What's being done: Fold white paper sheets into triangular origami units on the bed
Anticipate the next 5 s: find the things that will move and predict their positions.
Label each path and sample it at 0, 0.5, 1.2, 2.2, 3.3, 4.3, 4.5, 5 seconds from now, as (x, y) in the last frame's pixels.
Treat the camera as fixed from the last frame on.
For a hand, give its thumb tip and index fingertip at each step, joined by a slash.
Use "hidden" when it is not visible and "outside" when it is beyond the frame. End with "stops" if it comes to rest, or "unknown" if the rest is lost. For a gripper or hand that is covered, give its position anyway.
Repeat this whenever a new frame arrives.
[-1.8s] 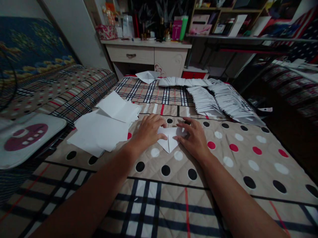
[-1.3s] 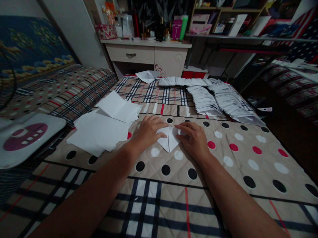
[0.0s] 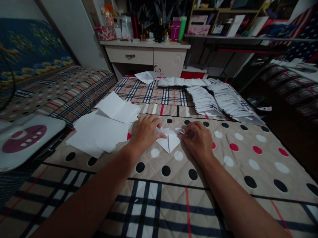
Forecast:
left hand: (166, 136)/(159, 128) (160, 132)/(158, 127) (151, 129)/(150, 124) (150, 130)/(150, 126) (167, 140)/(165, 131) (159, 135)/(165, 138) (165, 142)/(163, 141) (163, 139)/(158, 122)
right hand: (181, 133)/(186, 133) (180, 134)/(180, 133) (181, 135)/(181, 133) (181, 135)/(180, 133) (177, 135)/(176, 127) (184, 140)/(176, 139) (179, 140)/(176, 140) (176, 137)/(185, 122)

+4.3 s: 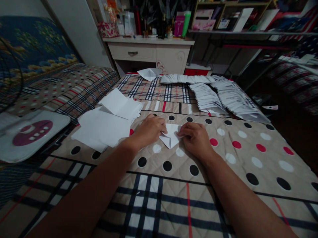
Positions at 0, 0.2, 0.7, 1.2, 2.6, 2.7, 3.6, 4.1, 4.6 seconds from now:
white folded origami paper: (171, 136) (171, 135) (171, 132) (173, 126) (174, 128) (174, 128) (174, 122) (174, 123) (174, 132)
left hand: (161, 131)/(166, 135) (167, 139)/(165, 137) (165, 136)/(160, 119) (167, 120)/(164, 119) (164, 117)/(160, 119) (162, 116)/(160, 119) (170, 125)/(175, 124) (173, 122)/(168, 119) (167, 129)/(163, 126)
right hand: (186, 136)/(177, 135) (181, 136)/(178, 136) (178, 134)/(188, 119) (182, 129)/(184, 130) (187, 126)/(188, 131) (187, 125)/(189, 133) (197, 121)/(192, 117) (183, 128)/(184, 122) (184, 130)/(187, 132)

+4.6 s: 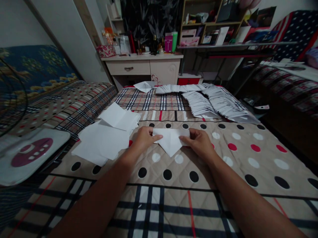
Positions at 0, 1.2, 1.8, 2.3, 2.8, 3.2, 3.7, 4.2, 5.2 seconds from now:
white folded origami paper: (171, 139) (170, 145) (170, 145) (170, 146) (170, 136) (173, 131) (170, 134) (171, 136) (173, 136)
left hand: (164, 137)/(160, 134) (151, 138)/(162, 139) (153, 139)/(161, 142) (161, 143)/(157, 135) (159, 130)/(153, 130) (160, 129)/(152, 131) (161, 132)/(154, 132) (164, 131)/(162, 132) (171, 135)/(169, 137)
right hand: (180, 137)/(183, 139) (188, 143)/(180, 142) (185, 143)/(180, 144) (179, 141)/(182, 137) (178, 137)/(182, 136) (180, 139)/(182, 129) (185, 132)/(183, 132) (182, 135)/(180, 137) (177, 136)/(176, 138)

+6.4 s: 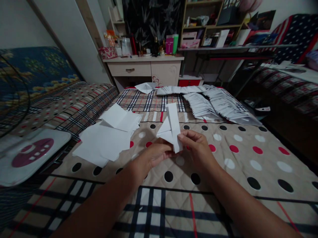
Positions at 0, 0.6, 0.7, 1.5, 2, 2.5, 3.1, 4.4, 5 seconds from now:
white folded origami paper: (171, 128) (170, 139) (169, 141) (169, 143) (171, 143) (179, 140) (178, 143) (174, 141) (176, 144)
right hand: (178, 136)/(178, 138) (174, 141)/(175, 147) (173, 140)/(174, 149) (174, 142)/(174, 147) (171, 145)/(173, 144) (179, 140)/(183, 142) (179, 139)/(182, 140) (178, 135)/(179, 146) (178, 135)/(176, 138)

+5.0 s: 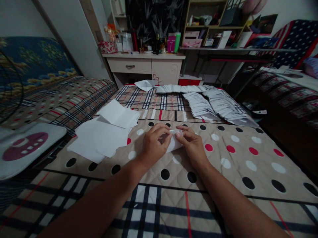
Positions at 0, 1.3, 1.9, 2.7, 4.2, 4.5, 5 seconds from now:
white folded origami paper: (173, 142) (172, 128) (175, 136) (176, 134) (177, 147) (176, 148) (177, 136)
left hand: (170, 134)/(171, 136) (168, 127)/(167, 128) (167, 141)/(164, 137) (168, 138)/(169, 131) (177, 137)/(177, 141) (179, 141)/(176, 133) (177, 143)/(175, 142)
right hand: (176, 133)/(174, 137) (193, 126)/(182, 126) (181, 132)/(175, 127) (186, 131)/(180, 130) (181, 133)/(180, 143) (183, 131)/(181, 142) (182, 131)/(179, 129)

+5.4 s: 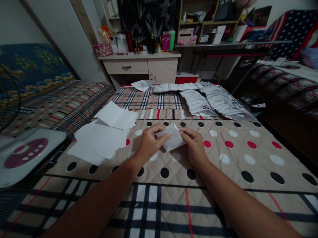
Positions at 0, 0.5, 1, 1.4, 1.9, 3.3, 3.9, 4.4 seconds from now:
white folded origami paper: (172, 138) (170, 143) (169, 144) (170, 145) (171, 137) (162, 148) (167, 129) (169, 144)
left hand: (171, 134)/(169, 134) (171, 135)/(169, 137) (169, 133)/(169, 136) (169, 133)/(169, 138) (174, 134)/(169, 129) (162, 124)/(154, 137) (175, 131)/(169, 137) (146, 115)/(151, 126)
right hand: (178, 132)/(175, 133) (172, 134)/(173, 135) (172, 135)/(175, 130) (172, 135)/(173, 137) (179, 131)/(179, 136) (167, 140)/(172, 147) (170, 135)/(171, 142) (176, 141)/(184, 148)

